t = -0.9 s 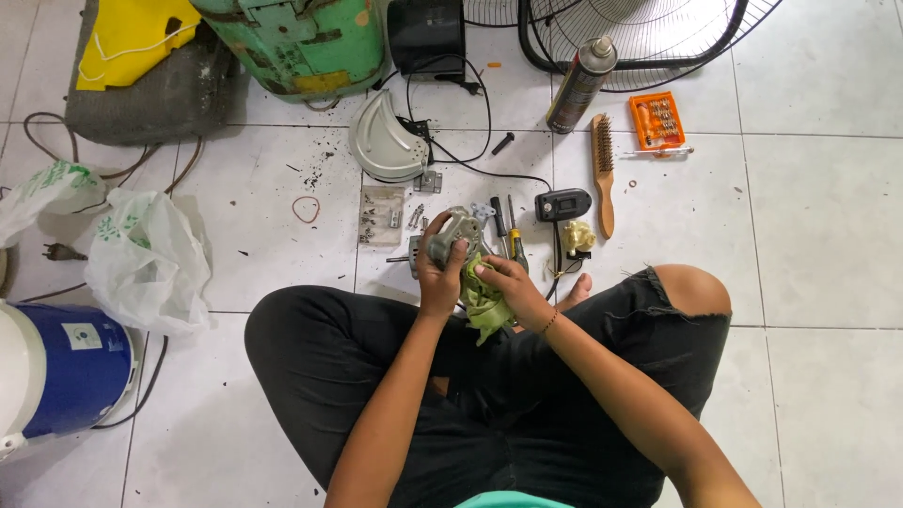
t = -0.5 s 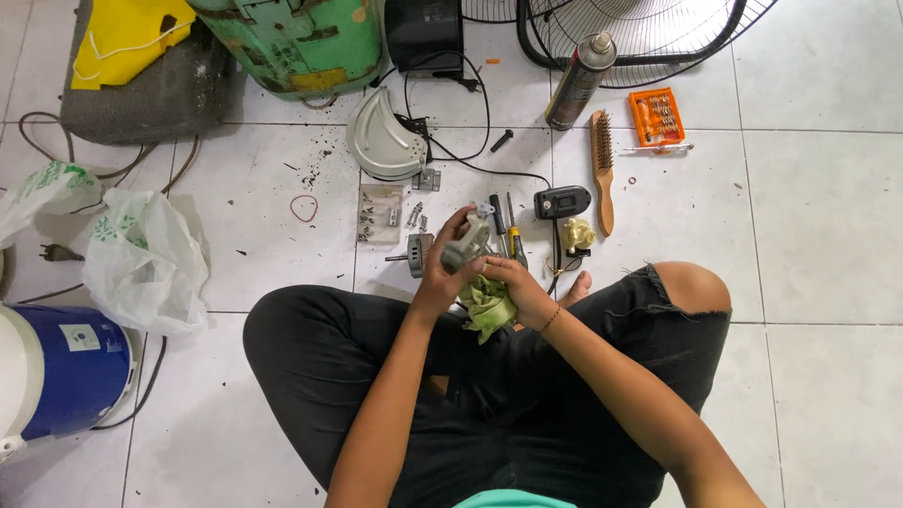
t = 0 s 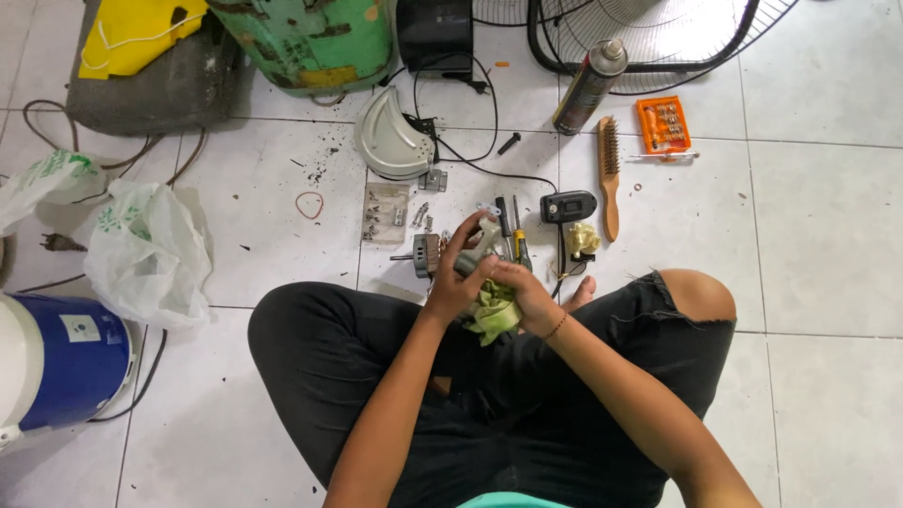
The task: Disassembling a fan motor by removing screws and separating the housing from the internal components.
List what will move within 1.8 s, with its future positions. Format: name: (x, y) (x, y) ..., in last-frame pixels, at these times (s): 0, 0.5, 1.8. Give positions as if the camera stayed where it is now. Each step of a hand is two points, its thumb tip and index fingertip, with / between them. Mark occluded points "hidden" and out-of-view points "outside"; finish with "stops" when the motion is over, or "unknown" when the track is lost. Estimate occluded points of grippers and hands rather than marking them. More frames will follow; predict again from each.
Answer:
green cleaning rag: (494, 310) (517, 282) (506, 257)
left hand: (496, 253)/(485, 209) (500, 269)/(501, 227) (488, 263)/(497, 229)
right hand: (492, 268)/(481, 270) (509, 247)/(506, 237) (498, 240)/(492, 230)

